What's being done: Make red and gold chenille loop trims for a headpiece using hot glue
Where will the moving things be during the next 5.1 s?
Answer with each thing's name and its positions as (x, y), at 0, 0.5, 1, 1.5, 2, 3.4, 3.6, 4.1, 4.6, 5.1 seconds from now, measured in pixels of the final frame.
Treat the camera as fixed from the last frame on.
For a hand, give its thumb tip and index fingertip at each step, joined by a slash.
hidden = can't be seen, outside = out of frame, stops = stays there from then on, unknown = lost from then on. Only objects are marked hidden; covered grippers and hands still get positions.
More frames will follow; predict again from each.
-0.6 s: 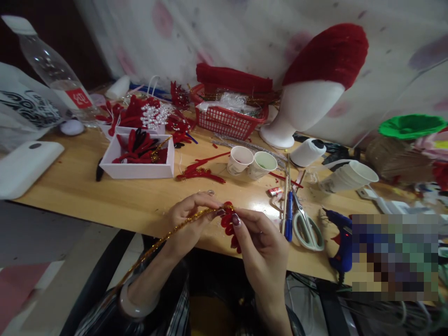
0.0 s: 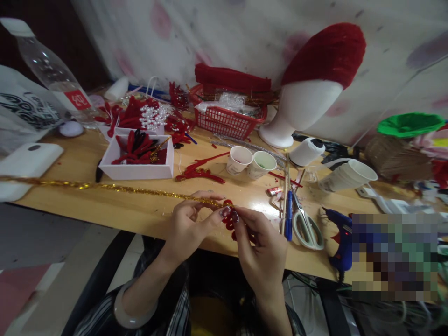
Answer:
gold tinsel stem: (115, 189) (115, 213) (112, 183) (160, 171) (119, 202) (143, 175) (115, 206) (147, 166) (114, 172) (176, 146)
left hand: (225, 207)/(223, 202) (220, 202)/(221, 204) (218, 203)/(220, 208) (223, 204)/(223, 211) (225, 205)/(226, 211) (223, 213)/(217, 201) (222, 211)/(222, 201) (222, 210)/(222, 203) (220, 206)/(225, 204) (220, 212)/(227, 205)

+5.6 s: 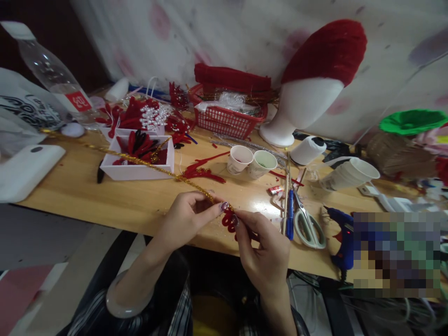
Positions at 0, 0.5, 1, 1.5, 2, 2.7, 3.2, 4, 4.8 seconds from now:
gold tinsel stem: (139, 161) (160, 135) (162, 183) (139, 186) (145, 256) (114, 233) (153, 254) (178, 263) (167, 281)
left hand: (223, 206)/(226, 207) (224, 205)/(223, 206) (228, 205)/(227, 211) (228, 217)/(220, 206) (228, 212)/(221, 211) (223, 209)/(224, 208) (224, 209)/(228, 214) (221, 214)/(229, 214) (221, 205)/(226, 210)
right hand: (239, 223)/(231, 215) (235, 223)/(227, 209) (237, 223)/(229, 210) (239, 222)/(233, 209) (241, 220)/(235, 207) (240, 221)/(233, 206) (240, 221)/(234, 208) (241, 223)/(237, 208) (239, 223)/(233, 208)

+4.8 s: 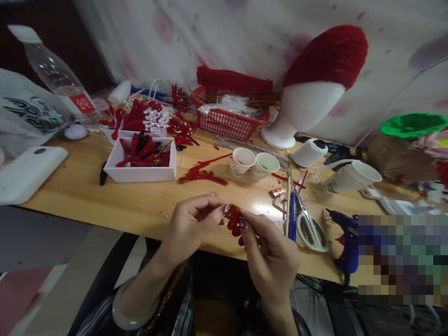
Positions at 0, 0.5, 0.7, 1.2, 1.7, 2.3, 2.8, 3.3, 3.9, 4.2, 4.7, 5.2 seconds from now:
red chenille loop trim: (236, 224) (240, 226) (242, 228) (239, 229) (236, 230) (234, 230) (233, 227) (237, 228) (236, 228) (235, 235) (230, 235) (235, 226)
gold tinsel stem: (173, 285) (179, 284) (180, 285) (168, 276) (160, 297) (162, 298) (159, 290) (154, 281) (132, 279) (134, 275) (122, 275) (137, 277)
left hand: (226, 208)/(231, 213) (231, 217)/(238, 216) (233, 217)/(240, 214) (229, 219)/(235, 220) (228, 219)/(231, 223) (225, 218)/(229, 218) (223, 207)/(224, 214) (221, 217)/(227, 212) (219, 219)/(228, 213) (219, 224)/(238, 221) (223, 219)/(228, 227) (226, 216)/(228, 223)
right hand: (243, 226)/(238, 212) (245, 223)/(243, 211) (247, 223)/(245, 211) (245, 225)/(241, 213) (242, 229)/(240, 213) (241, 227)/(236, 214) (241, 227)/(235, 213) (242, 222)/(238, 211) (241, 224)/(235, 212) (238, 227)/(232, 217) (235, 229)/(228, 220) (241, 226)/(235, 212)

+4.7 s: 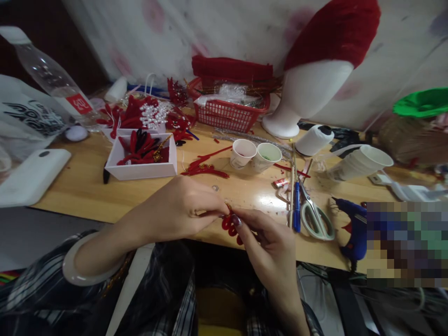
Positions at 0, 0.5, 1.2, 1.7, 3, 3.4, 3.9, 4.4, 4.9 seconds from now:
red chenille loop trim: (232, 227) (236, 217) (236, 217) (238, 221) (233, 224) (230, 228) (225, 219) (222, 222) (229, 223)
gold tinsel stem: (126, 267) (142, 269) (186, 266) (180, 276) (178, 262) (203, 218) (211, 215) (220, 213) (181, 246)
left hand: (224, 211)/(229, 219) (226, 209)/(229, 215) (231, 208)/(234, 208) (230, 209)/(231, 204) (226, 211)/(229, 210) (224, 203)/(224, 216) (225, 201)/(220, 210) (226, 202)/(217, 217) (221, 192)/(221, 206)
right hand: (237, 220)/(228, 212) (242, 218)/(236, 204) (240, 214)/(236, 201) (239, 215)/(236, 206) (235, 216)/(233, 209) (231, 220)/(229, 212) (230, 219)/(224, 209) (229, 222)/(222, 216) (231, 218)/(228, 215)

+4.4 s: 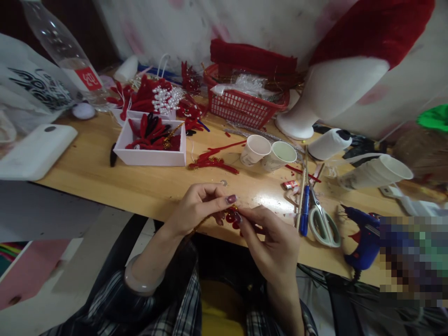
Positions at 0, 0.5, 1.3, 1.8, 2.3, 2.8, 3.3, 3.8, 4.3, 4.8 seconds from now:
red chenille loop trim: (234, 218) (240, 220) (246, 224) (237, 221) (238, 221) (242, 226) (242, 235) (243, 234) (235, 228) (240, 228)
gold tinsel stem: (233, 209) (192, 239) (239, 208) (236, 211) (231, 214) (236, 207) (231, 216) (234, 214) (231, 216) (208, 214)
left hand: (242, 198)/(229, 213) (237, 188)/(233, 202) (239, 197)/(235, 207) (240, 199)/(236, 213) (243, 200)/(236, 212) (240, 214)/(233, 214) (230, 221)/(223, 223) (236, 210)/(227, 217) (229, 210)/(221, 221) (230, 219)/(229, 224)
right hand: (240, 219)/(234, 212) (243, 215)/(240, 212) (246, 213)/(244, 212) (242, 221)/(236, 215) (244, 221)/(238, 210) (244, 219)/(242, 212) (241, 223)/(241, 223) (243, 221)/(245, 221) (240, 225)/(234, 212) (245, 222)/(240, 214)

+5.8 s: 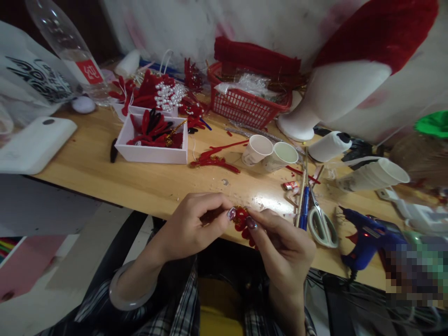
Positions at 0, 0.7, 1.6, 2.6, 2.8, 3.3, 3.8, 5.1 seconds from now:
gold tinsel stem: (239, 210) (218, 217) (243, 203) (244, 203) (243, 202) (242, 201) (247, 202) (241, 205)
left hand: (228, 210)/(230, 222) (231, 212)/(236, 216) (235, 208)/(239, 215) (232, 208)/(239, 211) (232, 209)/(240, 209) (228, 210)/(239, 212) (233, 212)/(246, 222) (235, 196)/(236, 208)
right hand: (248, 223)/(244, 212) (249, 217)/(248, 208) (252, 214)/(252, 205) (251, 215)/(249, 206) (251, 215)/(248, 204) (249, 215)/(247, 201) (252, 213)/(250, 205) (245, 211)/(246, 205)

